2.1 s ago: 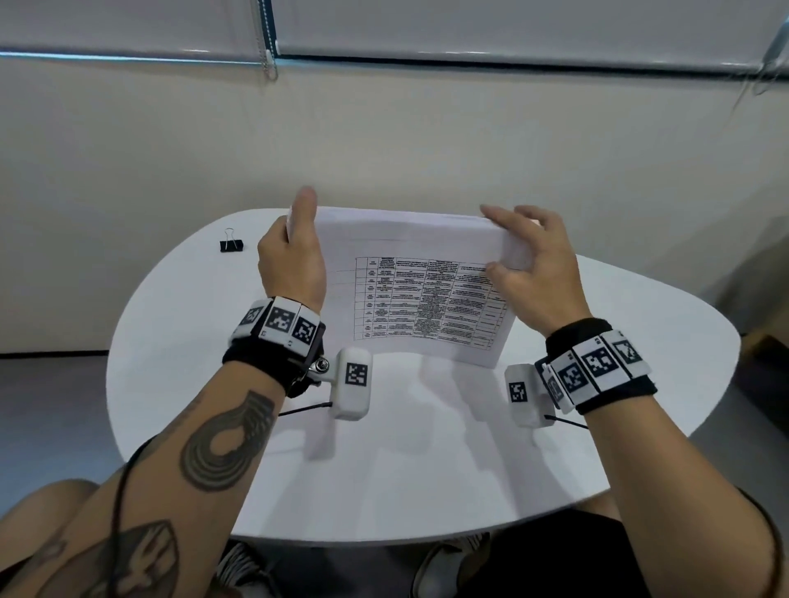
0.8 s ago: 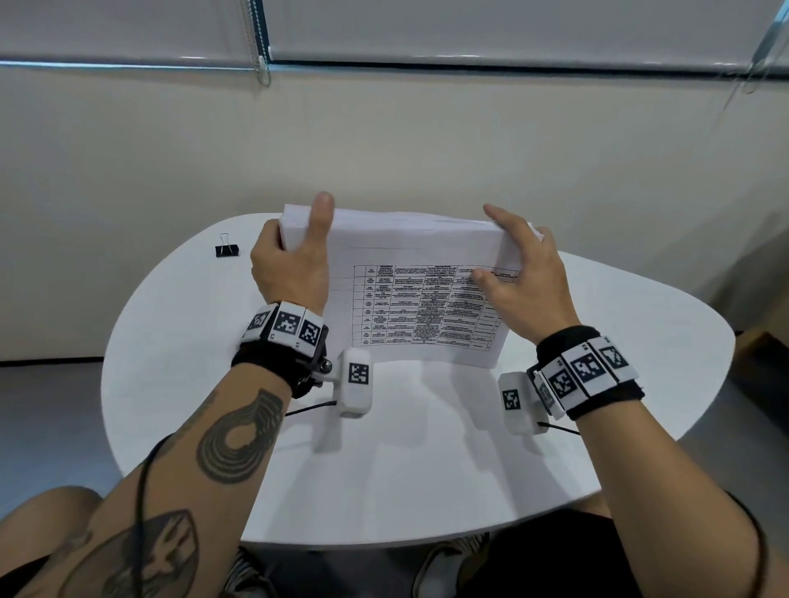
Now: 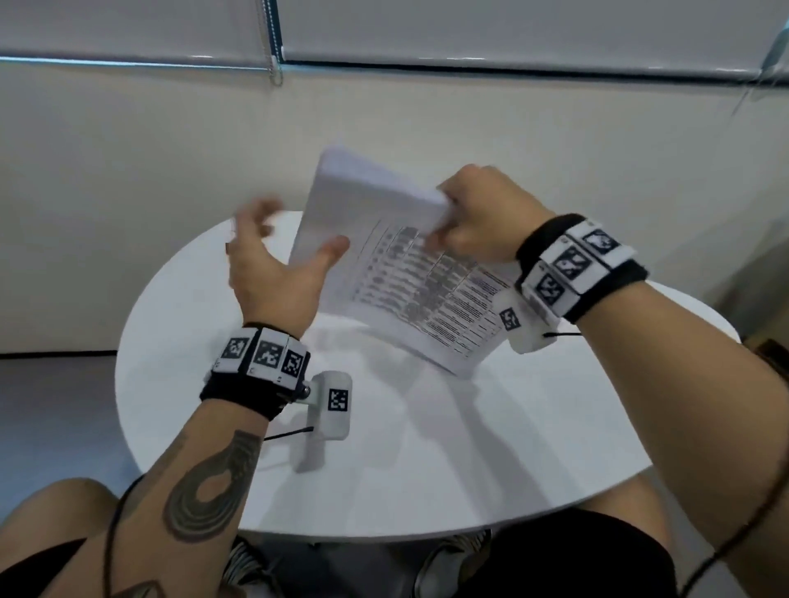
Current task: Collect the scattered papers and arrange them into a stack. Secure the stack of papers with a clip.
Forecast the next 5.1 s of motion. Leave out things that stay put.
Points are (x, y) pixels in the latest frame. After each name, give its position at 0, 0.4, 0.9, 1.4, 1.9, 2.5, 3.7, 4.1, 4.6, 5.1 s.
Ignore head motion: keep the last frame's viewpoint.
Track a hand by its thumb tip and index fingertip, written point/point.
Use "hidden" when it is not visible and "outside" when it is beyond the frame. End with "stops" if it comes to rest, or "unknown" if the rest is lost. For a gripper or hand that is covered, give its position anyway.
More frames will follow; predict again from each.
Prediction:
stack of printed white papers: (401, 263) (447, 215) (458, 215) (437, 268) (435, 271) (427, 267) (397, 338) (400, 345) stops
black binder clip: (238, 245) (238, 245) (238, 245) (238, 245) (238, 245) (238, 245) (238, 245) (238, 245) (245, 248) (399, 294)
left hand: (342, 237)/(280, 209) (403, 208)/(374, 208) (389, 312)/(379, 306) (396, 305)/(382, 296) (397, 269)/(378, 255) (391, 274)/(378, 272) (373, 344)/(347, 350) (292, 263)/(273, 269) (239, 244)/(232, 249) (406, 296)/(401, 297)
right hand: (430, 246)/(450, 230) (486, 232)/(498, 223) (500, 238)/(510, 232) (469, 282)/(489, 259) (470, 273)/(489, 248) (455, 280)/(468, 269) (423, 316)/(459, 308) (418, 325)/(451, 325) (417, 317)/(432, 320) (425, 315)/(452, 280)

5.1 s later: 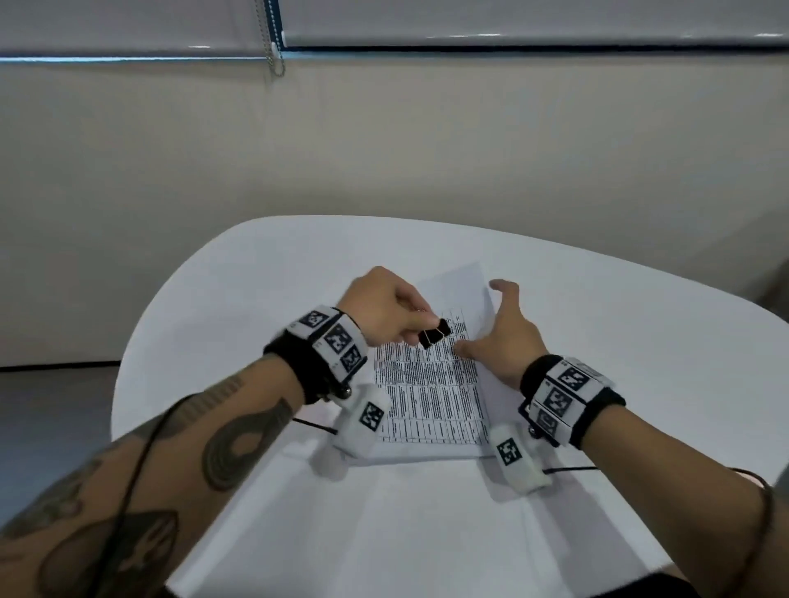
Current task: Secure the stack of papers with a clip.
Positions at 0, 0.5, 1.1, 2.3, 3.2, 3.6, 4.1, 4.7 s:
stack of printed white papers: (434, 372) (442, 376) (433, 350) (439, 381) (436, 382) (447, 385) (444, 366) (435, 288)
black binder clip: (434, 333) (489, 334) (506, 318) hidden (476, 337) (475, 331) (486, 312) (471, 294)
left hand: (437, 324)/(430, 325) (469, 324)/(475, 321) (397, 303)/(343, 319) (404, 353)/(390, 340) (401, 358)/(395, 336) (413, 319)/(391, 320) (409, 298)/(393, 294) (395, 267)/(379, 267)
right hand: (456, 340)/(485, 298) (468, 345)/(472, 350) (488, 329)/(491, 326) (465, 343)/(461, 317) (483, 332)/(466, 315) (474, 324)/(467, 304) (489, 296)/(482, 273) (472, 288)/(475, 254)

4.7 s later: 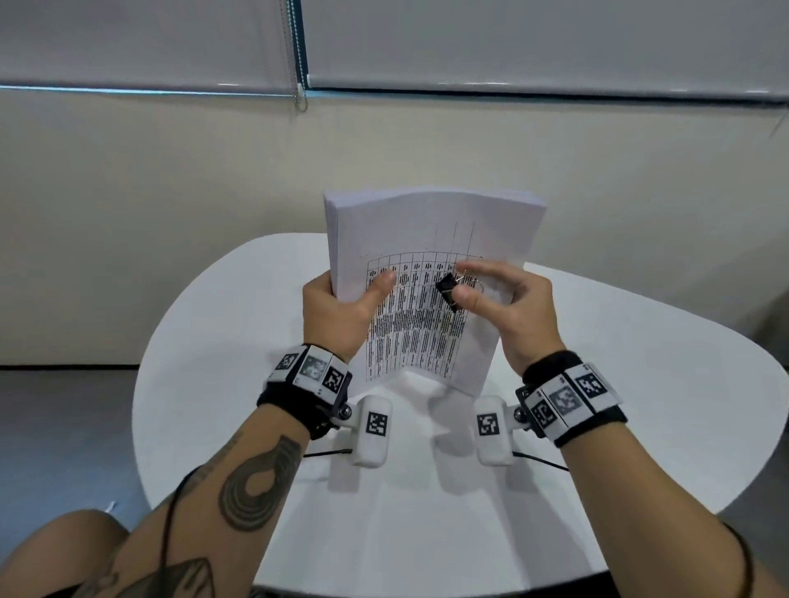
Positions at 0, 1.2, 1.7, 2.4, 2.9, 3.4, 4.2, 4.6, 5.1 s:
black binder clip: (450, 291) (446, 163) (438, 173) (437, 184) (439, 178) (417, 203) (421, 183) stops
left hand: (392, 273)/(378, 272) (386, 264)/(370, 285) (386, 264)/(368, 287) (388, 277)/(377, 281) stops
right hand: (456, 292)/(461, 265) (443, 173)/(451, 134) (442, 172)/(444, 144) (452, 180)/(450, 169) (436, 173)/(443, 156) (442, 199)/(441, 191) (423, 187)/(425, 166) (419, 185)/(418, 167) (421, 183)/(416, 167)

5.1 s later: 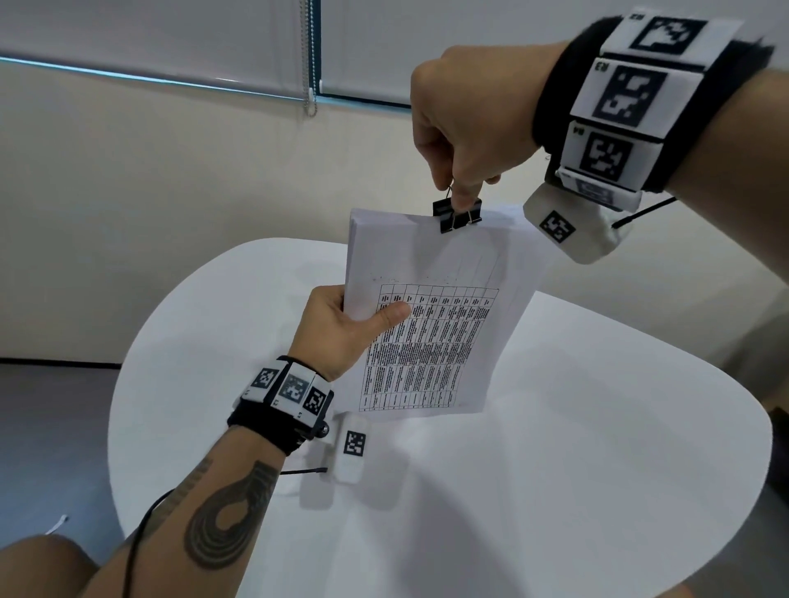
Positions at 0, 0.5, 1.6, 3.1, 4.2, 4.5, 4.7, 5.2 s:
stack of printed white papers: (433, 314) (434, 318) (443, 318) hidden (444, 325) (443, 323) (445, 330) (422, 328)
black binder clip: (457, 215) (457, 216) (454, 216) hidden (466, 232) (460, 226) (465, 230) (424, 227)
left hand: (404, 303)/(396, 299) (431, 250)/(400, 204) (424, 259)/(407, 246) unknown
right hand: (457, 210)/(455, 193) (456, 211)/(456, 195) (457, 192)/(451, 192) unknown

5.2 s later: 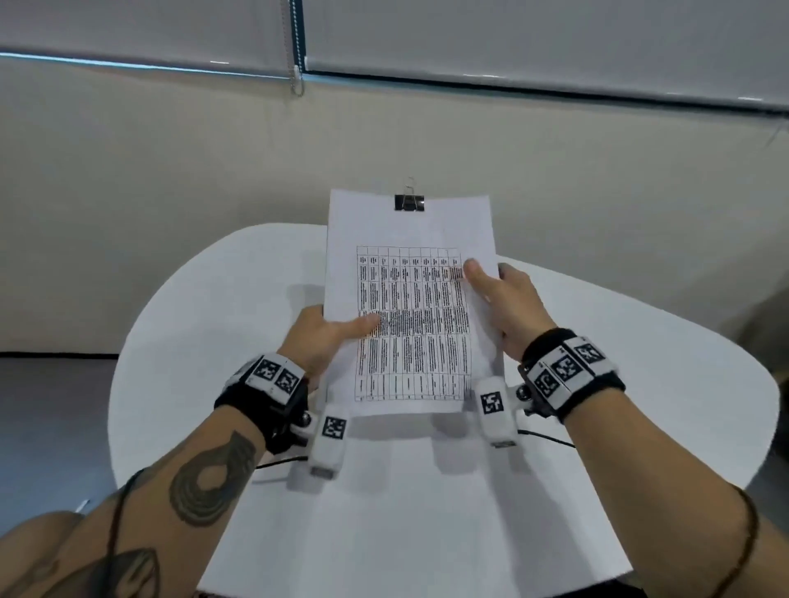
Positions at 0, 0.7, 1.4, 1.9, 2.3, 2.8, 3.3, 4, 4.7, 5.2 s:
stack of printed white papers: (412, 306) (454, 388) (466, 394) (463, 389) stops
black binder clip: (409, 202) (450, 315) (458, 321) (443, 301) (440, 298) (438, 299) (438, 302) stops
left hand: (389, 318)/(369, 315) (420, 411)/(398, 406) (394, 415)/(371, 436) (394, 310)/(381, 297) (395, 312)/(391, 306) (394, 319)/(389, 311) (383, 317)/(384, 314) (391, 320)/(386, 310) (383, 367)/(373, 379) (392, 373)/(373, 390)
right hand: (459, 266)/(474, 275) (495, 430)/(510, 425) (524, 430)/(538, 430) (437, 301)/(435, 294) (438, 304)/(439, 304) (435, 306)/(437, 306) (433, 303)/(429, 303) stops

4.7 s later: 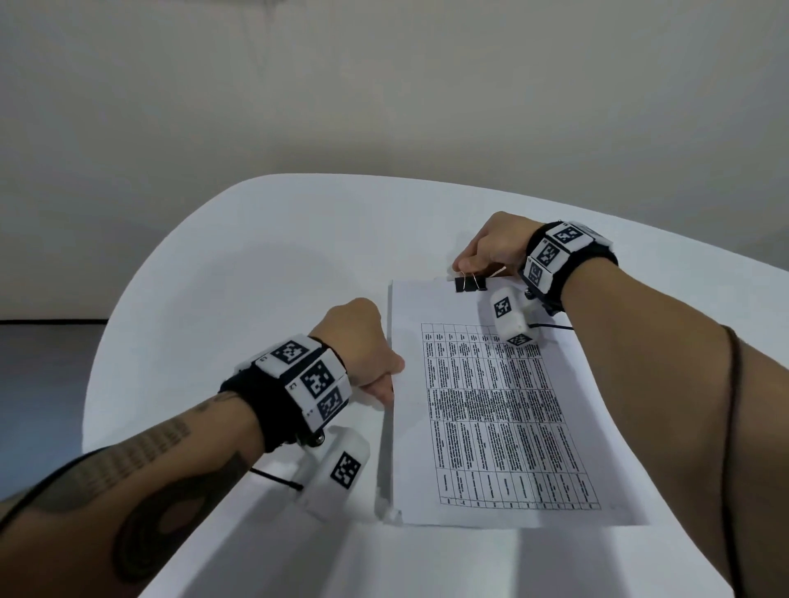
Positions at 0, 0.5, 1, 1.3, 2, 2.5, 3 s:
stack of printed white papers: (501, 397) (499, 398) (495, 397) (497, 397) (511, 412) (509, 452) (509, 452)
left hand: (399, 359)/(386, 374) (410, 367)/(386, 389) (404, 358)/(387, 389) (410, 363)/(390, 386) (428, 381)/(397, 391) (454, 565)/(383, 441) (417, 500)/(377, 430)
right hand: (461, 268)/(458, 266) (465, 265)/(461, 264) (464, 265)/(461, 265) (460, 268)/(462, 267) (567, 348)/(607, 334) (595, 574)/(580, 412) (573, 487)/(551, 383)

